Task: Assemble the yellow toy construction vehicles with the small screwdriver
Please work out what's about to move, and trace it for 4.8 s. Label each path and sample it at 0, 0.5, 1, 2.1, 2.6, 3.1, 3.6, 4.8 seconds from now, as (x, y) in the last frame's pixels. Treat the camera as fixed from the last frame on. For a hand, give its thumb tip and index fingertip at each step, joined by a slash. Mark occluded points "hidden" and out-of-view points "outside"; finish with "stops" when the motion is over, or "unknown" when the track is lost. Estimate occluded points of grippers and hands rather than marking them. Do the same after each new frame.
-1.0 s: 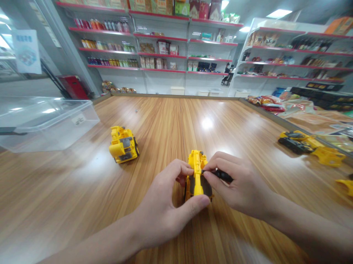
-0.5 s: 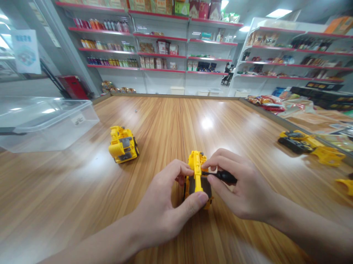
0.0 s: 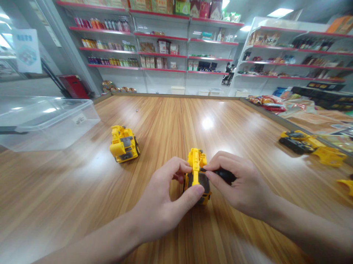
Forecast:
yellow toy crane truck: (197, 176) (201, 182) (203, 183) (191, 167) (192, 165) (193, 161) (193, 159) (183, 150)
yellow toy excavator truck: (125, 144) (125, 144) (125, 144) (126, 138) (154, 146) (171, 158) (171, 157) (163, 151)
small black screwdriver: (222, 174) (228, 180) hidden (214, 177) (215, 175) (216, 170) stops
left hand: (201, 184)/(195, 178) (205, 197)/(198, 187) (207, 200)/(199, 188) (150, 137)/(145, 127) (160, 148)/(158, 135) (176, 165)/(180, 148) (176, 166)/(181, 148) (175, 159)/(180, 148)
right hand: (210, 174)/(208, 175) (214, 178)/(216, 185) (213, 178)/(217, 182) (200, 184)/(195, 164) (201, 180)/(197, 167) (205, 174)/(197, 156) (205, 171)/(196, 155) (207, 168)/(199, 148)

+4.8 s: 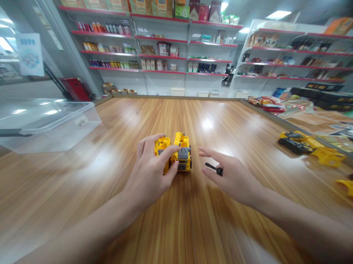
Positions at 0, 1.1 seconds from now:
yellow toy excavator truck: (163, 153) (154, 141)
small black screwdriver: (215, 169) (187, 154)
left hand: (175, 161)/(180, 149) (165, 163)/(154, 167)
right hand: (206, 169)/(198, 149) (178, 158)/(179, 146)

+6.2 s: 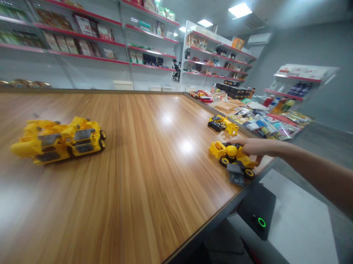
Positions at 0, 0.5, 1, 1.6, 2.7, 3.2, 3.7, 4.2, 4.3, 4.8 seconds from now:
small black screwdriver: hidden hidden hidden (158, 151) hidden hidden (162, 161) (161, 163) (161, 164) (154, 160)
black toy chassis: hidden (158, 168) (137, 173) (137, 173) (134, 180) (130, 175) (125, 178) (97, 162) (85, 164) (94, 188)
yellow toy cab: (217, 150) (154, 152) (145, 152) stops
yellow mixer drum: (232, 151) (155, 182) (123, 194) (123, 194) (116, 207) (110, 206) stops
yellow toy truck bed: (245, 159) (176, 186) (158, 193) stops
black and yellow wheel: (224, 161) (141, 185) (106, 201) (106, 201) (113, 203) (103, 201) (98, 206) stops
black and yellow wheel: hidden (158, 191) (134, 221) stops
black and yellow wheel: hidden (157, 217) (144, 228) stops
black and yellow wheel: (249, 173) (220, 194) (220, 194) (220, 194) (172, 175) (154, 168) (153, 173) (153, 171) (153, 170) (131, 163)
small gray grille piece: hidden (161, 204) (145, 216) stops
gray plastic panel: (235, 173) (146, 237) (134, 255) (134, 255) (135, 246) (139, 248) stops
right hand: (245, 154)/(228, 143) (182, 172)/(162, 166) (234, 148)/(233, 152) (154, 164)/(156, 164) unknown

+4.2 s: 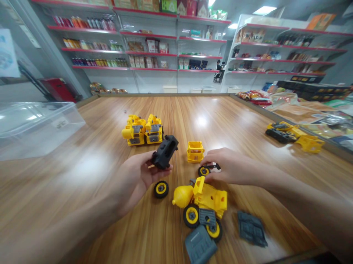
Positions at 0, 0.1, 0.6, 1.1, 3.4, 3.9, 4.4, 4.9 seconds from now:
small black screwdriver: (213, 166) (213, 167) (215, 162) (216, 165) (213, 160) (212, 162) (212, 159) (211, 183)
black toy chassis: (165, 152) (159, 152) (166, 174) (175, 183) hidden (143, 157) (151, 159) (161, 206)
black and yellow wheel: (204, 172) (204, 171) (194, 160) (194, 160) hidden (149, 146) (155, 148) (182, 181)
left hand: (159, 154)/(168, 153) (154, 154)/(164, 153) (172, 164)/(176, 168) (172, 172)/(181, 162) unknown
right hand: (207, 178)/(200, 169) (207, 177)/(200, 169) (200, 169)/(194, 154) (199, 171)/(195, 154) (207, 164)/(210, 167) (206, 165)/(209, 168) (206, 161)/(207, 164) (195, 190)/(188, 186)

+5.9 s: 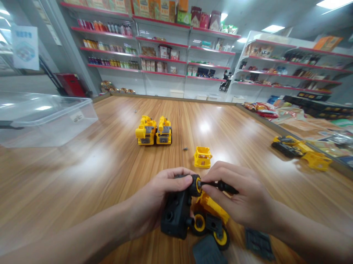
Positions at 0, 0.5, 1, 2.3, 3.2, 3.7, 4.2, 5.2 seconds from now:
black toy chassis: (177, 210) (183, 208) (183, 207) (184, 214) (183, 212) (183, 210) (183, 209) (182, 205)
left hand: (194, 178)/(199, 182) (198, 180)/(198, 179) (198, 180)/(200, 179) (201, 184)/(203, 184) (201, 182)/(202, 181) (201, 181)/(202, 181) (199, 179)/(201, 180) (201, 188)/(201, 178)
right hand: (207, 189)/(203, 187) (209, 186)/(206, 187) (207, 186)/(207, 189) (216, 195)/(211, 191) (212, 195)/(208, 191) (212, 192)/(209, 192) (210, 191)/(205, 186) (210, 191)/(207, 192)

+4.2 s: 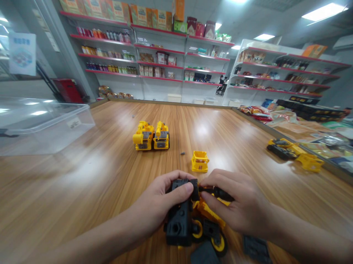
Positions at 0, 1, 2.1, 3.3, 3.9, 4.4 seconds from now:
small black screwdriver: (218, 193) (219, 196) (216, 185) (203, 198) (216, 215) (214, 207)
black toy chassis: (180, 215) (178, 211) (166, 169) (175, 171) stops
yellow toy truck bed: (210, 212) (210, 212) (210, 212) (212, 174) (215, 180) (215, 180)
black and yellow wheel: (195, 189) (196, 189) (162, 153) (170, 160) (167, 163) hidden
small gray grille piece: (211, 230) (211, 230) (211, 230) (211, 230) (211, 230) (203, 208)
left hand: (195, 184)/(198, 185) (197, 193)/(197, 183) (164, 154)/(162, 152) (166, 158)/(171, 161) (170, 161)/(170, 163) (173, 164)/(168, 166)
right hand: (207, 196)/(202, 191) (206, 196)/(204, 197) (201, 206)/(200, 186) (203, 199)/(195, 198) (211, 250)/(209, 224) (210, 216)/(204, 211)

